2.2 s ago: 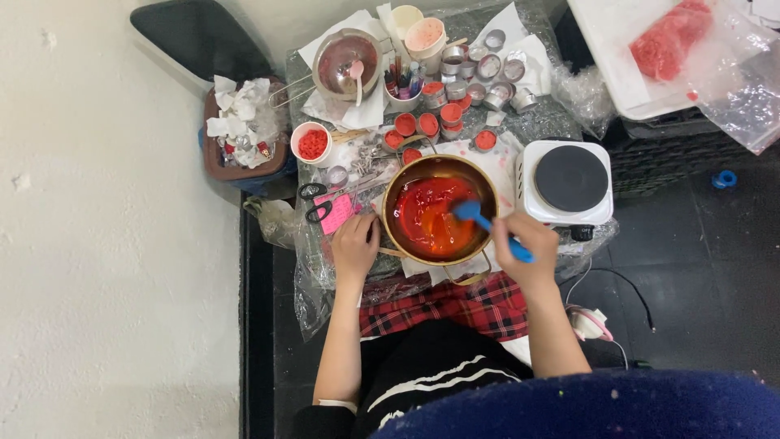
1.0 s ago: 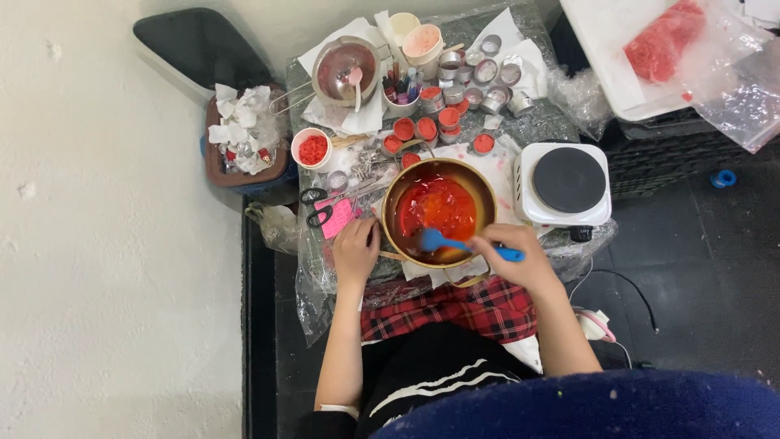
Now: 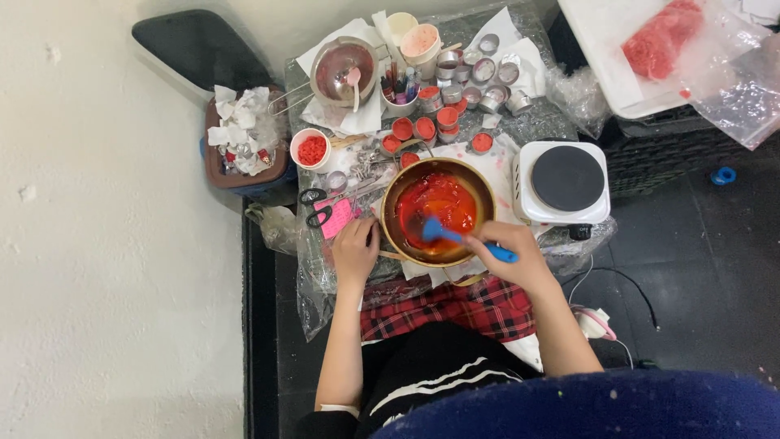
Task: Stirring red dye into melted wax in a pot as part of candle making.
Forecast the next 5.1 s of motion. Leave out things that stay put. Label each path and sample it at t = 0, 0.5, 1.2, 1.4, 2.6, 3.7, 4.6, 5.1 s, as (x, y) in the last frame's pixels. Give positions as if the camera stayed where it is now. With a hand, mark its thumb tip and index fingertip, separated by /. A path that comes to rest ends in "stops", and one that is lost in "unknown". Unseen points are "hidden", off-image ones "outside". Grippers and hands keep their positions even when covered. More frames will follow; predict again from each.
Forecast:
blue silicone spatula: (466, 240) (495, 232) (486, 223) (463, 244) (496, 230) (467, 219) (485, 250) (491, 221)
right hand: (474, 236)/(476, 239) (496, 223)/(492, 232) (485, 222)/(486, 231) (472, 233)/(477, 238) (496, 224)/(496, 237) (471, 216)/(470, 227) (497, 232)/(494, 242) (493, 217)/(491, 227)

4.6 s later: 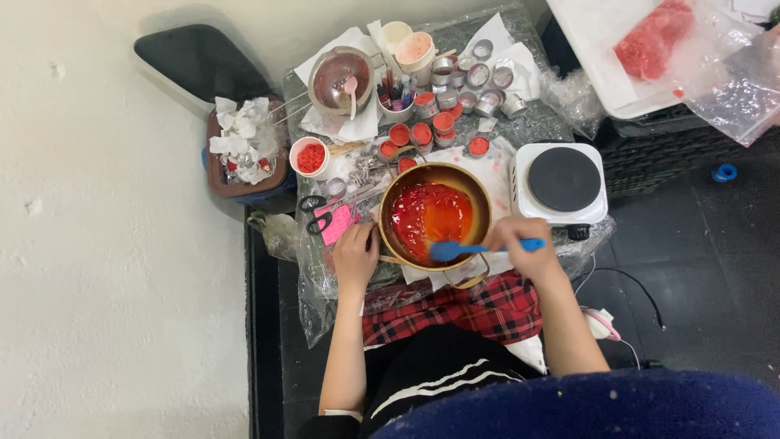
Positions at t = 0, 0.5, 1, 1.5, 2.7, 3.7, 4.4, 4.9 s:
blue silicone spatula: (484, 249) (489, 220) (459, 243) (477, 226) (460, 246) (488, 247) (471, 233) (473, 252)
left hand: (374, 229)/(373, 224) (374, 229)/(373, 224) (374, 228)/(373, 223) (376, 229)/(374, 225) (386, 223)/(386, 213) (374, 222)/(376, 216) (457, 294)/(458, 279) (468, 291)/(465, 281)
right hand: (496, 231)/(493, 240) (491, 216)/(489, 226) (469, 235)/(471, 238) (481, 212)/(478, 227) (457, 254)/(462, 251) (491, 243)/(493, 251) (473, 237)/(475, 238) (477, 241)/(477, 248)

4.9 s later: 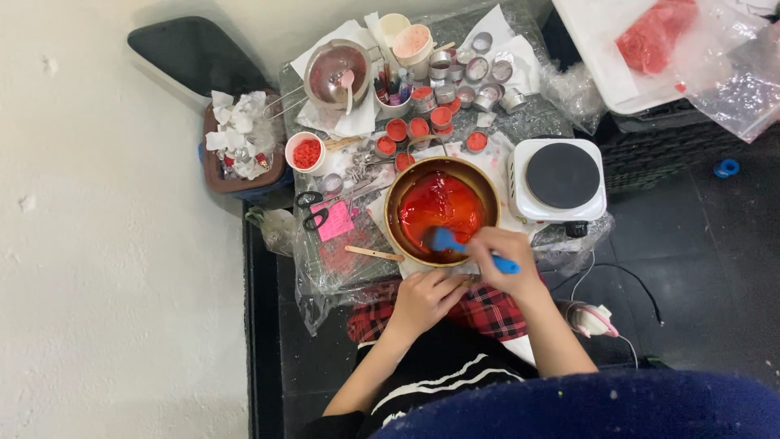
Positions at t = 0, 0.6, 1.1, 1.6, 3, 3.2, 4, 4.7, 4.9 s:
blue silicone spatula: (470, 251) (474, 230) (471, 248) (460, 249) (458, 254) (473, 242) (497, 234) (465, 251) (478, 244)
right hand: (475, 239)/(475, 247) (468, 237)/(475, 237) (472, 245)/(475, 249) (463, 247)/(465, 247) (459, 246)/(461, 251) (476, 242)/(476, 246) (513, 257)/(509, 261) (464, 258)/(470, 253) (477, 248)/(480, 243)

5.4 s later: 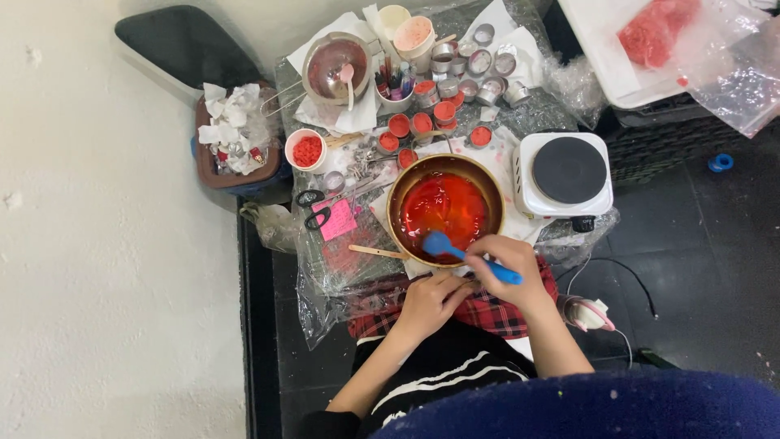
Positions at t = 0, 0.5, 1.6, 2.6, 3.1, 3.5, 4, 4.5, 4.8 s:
blue silicone spatula: (470, 257) (484, 253) (462, 253) (505, 223) (468, 208) (464, 202) (481, 212) (470, 205) (476, 211)
right hand: (473, 253)/(473, 248) (490, 253)/(487, 252) (473, 254)/(470, 253) (528, 195)/(525, 203) (487, 176)/(485, 183) (485, 169)/(483, 176) (503, 192)/(502, 200) (490, 195)/(493, 197) (503, 198)/(503, 202)

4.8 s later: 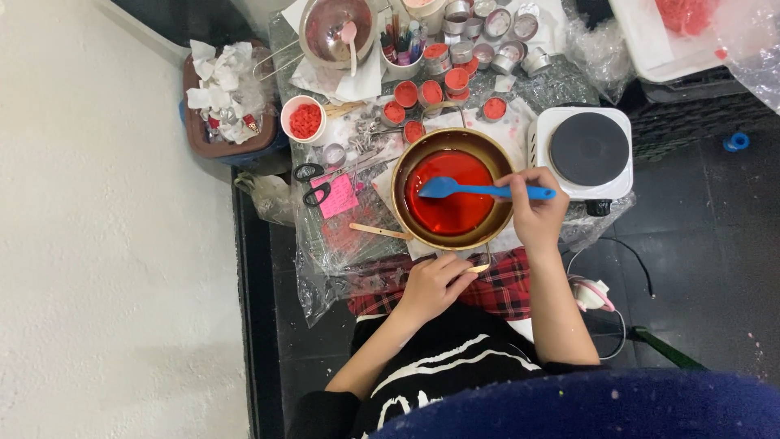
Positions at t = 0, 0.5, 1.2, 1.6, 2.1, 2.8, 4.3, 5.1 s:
blue silicone spatula: (485, 190) (477, 185) (490, 196) (510, 211) (492, 194) (495, 185) (515, 149) (504, 196)
right hand: (515, 177)/(514, 181) (497, 179)/(494, 179) (516, 188)/(509, 193) (535, 205)/(528, 211) (502, 200)/(506, 200) (509, 191)/(512, 192) (550, 136)/(538, 145) (541, 212)/(545, 203)

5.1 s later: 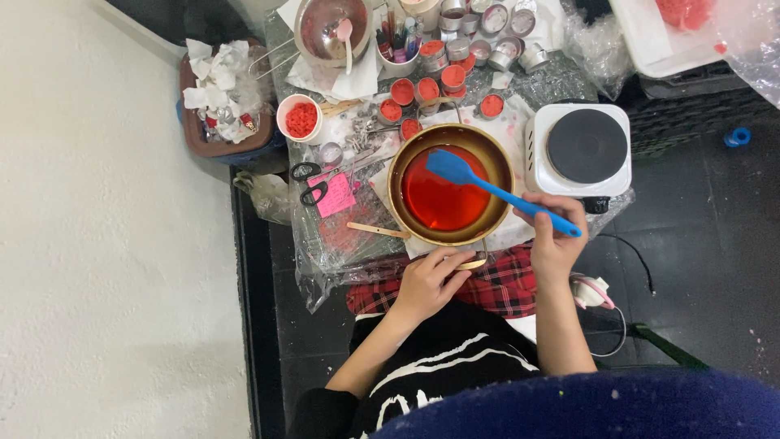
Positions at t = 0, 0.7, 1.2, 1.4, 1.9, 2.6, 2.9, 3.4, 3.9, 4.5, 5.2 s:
blue silicone spatula: (502, 194) (481, 207) (443, 218) (442, 219) (480, 210) (500, 204) (499, 208) (498, 211) (498, 215) (499, 216) (507, 210)
metal tweezers: (363, 187) (363, 187) (363, 187) (363, 187) (363, 187) (363, 187) (354, 187) (401, 206) (398, 212) (397, 213) (348, 215)
left hand: (470, 273)/(469, 256) (383, 225)/(382, 214) (394, 221)/(390, 213) (394, 221)/(389, 212) (383, 225)/(380, 211) (356, 212)/(343, 202) (349, 196)/(344, 186) (403, 214)/(393, 203) (402, 214)/(397, 206) (402, 215)/(400, 208) (359, 213)/(355, 206)
right hand: (539, 209)/(543, 200) (492, 226)/(495, 217) (450, 238)/(451, 227) (448, 240)/(450, 229) (510, 219)/(505, 213) (550, 210)/(544, 207) (551, 212)/(543, 209) (553, 214)/(545, 211) (550, 215)/(544, 211) (548, 220)/(543, 215) (550, 214)/(547, 210)

